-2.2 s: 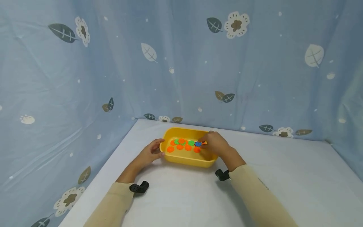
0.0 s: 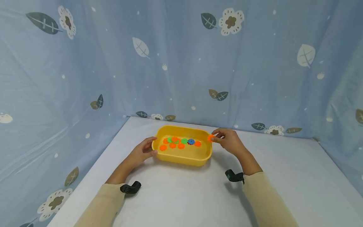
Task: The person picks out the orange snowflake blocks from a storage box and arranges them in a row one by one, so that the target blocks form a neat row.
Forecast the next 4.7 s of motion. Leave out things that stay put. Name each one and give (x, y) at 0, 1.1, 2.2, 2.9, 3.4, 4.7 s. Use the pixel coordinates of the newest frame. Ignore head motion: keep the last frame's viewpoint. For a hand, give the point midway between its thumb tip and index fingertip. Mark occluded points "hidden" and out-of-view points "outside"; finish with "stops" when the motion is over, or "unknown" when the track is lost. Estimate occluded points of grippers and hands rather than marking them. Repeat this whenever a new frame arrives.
orange snowflake block: (210, 138) (219, 151) stops
right hand: (210, 139) (220, 151) (206, 134) (191, 138) (193, 142) (188, 150)

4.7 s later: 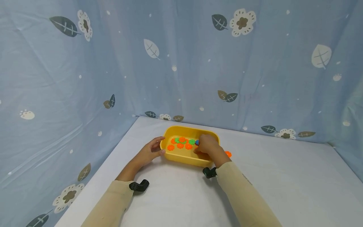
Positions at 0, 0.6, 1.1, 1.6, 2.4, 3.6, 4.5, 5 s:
orange snowflake block: hidden (195, 148) (195, 149) (195, 143) (203, 137) (225, 142) (236, 150) (238, 155)
right hand: (196, 151) (193, 152) (193, 146) (194, 143) (203, 138) (226, 142) (237, 150) (239, 155)

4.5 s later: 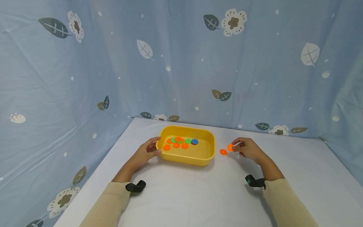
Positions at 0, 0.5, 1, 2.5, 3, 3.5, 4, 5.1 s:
right hand: (232, 147) (234, 152) (234, 153) (230, 141) (218, 135) (209, 135) (199, 139) (185, 147)

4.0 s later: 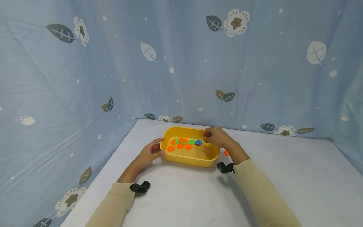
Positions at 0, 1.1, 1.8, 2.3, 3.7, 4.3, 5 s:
orange snowflake block: (189, 147) (189, 147) (189, 148) (190, 148) (192, 146) (198, 142) (210, 139)
right hand: (202, 140) (189, 148) (188, 150) (189, 150) (193, 145) (198, 143) (211, 140)

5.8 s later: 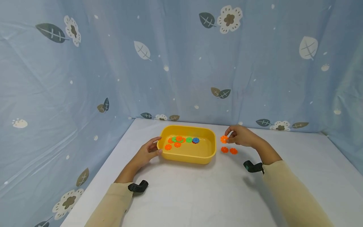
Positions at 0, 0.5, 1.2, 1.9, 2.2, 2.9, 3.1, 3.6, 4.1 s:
orange snowflake block: (224, 139) (232, 142) (239, 146) (242, 150) stops
right hand: (226, 140) (234, 142) (241, 146) (244, 150) (244, 152) stops

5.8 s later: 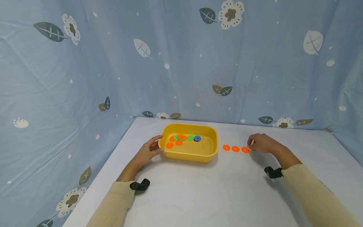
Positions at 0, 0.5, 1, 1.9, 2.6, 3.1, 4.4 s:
right hand: (250, 149) (247, 145) (240, 141) (215, 134) (199, 137) (191, 138) (181, 147)

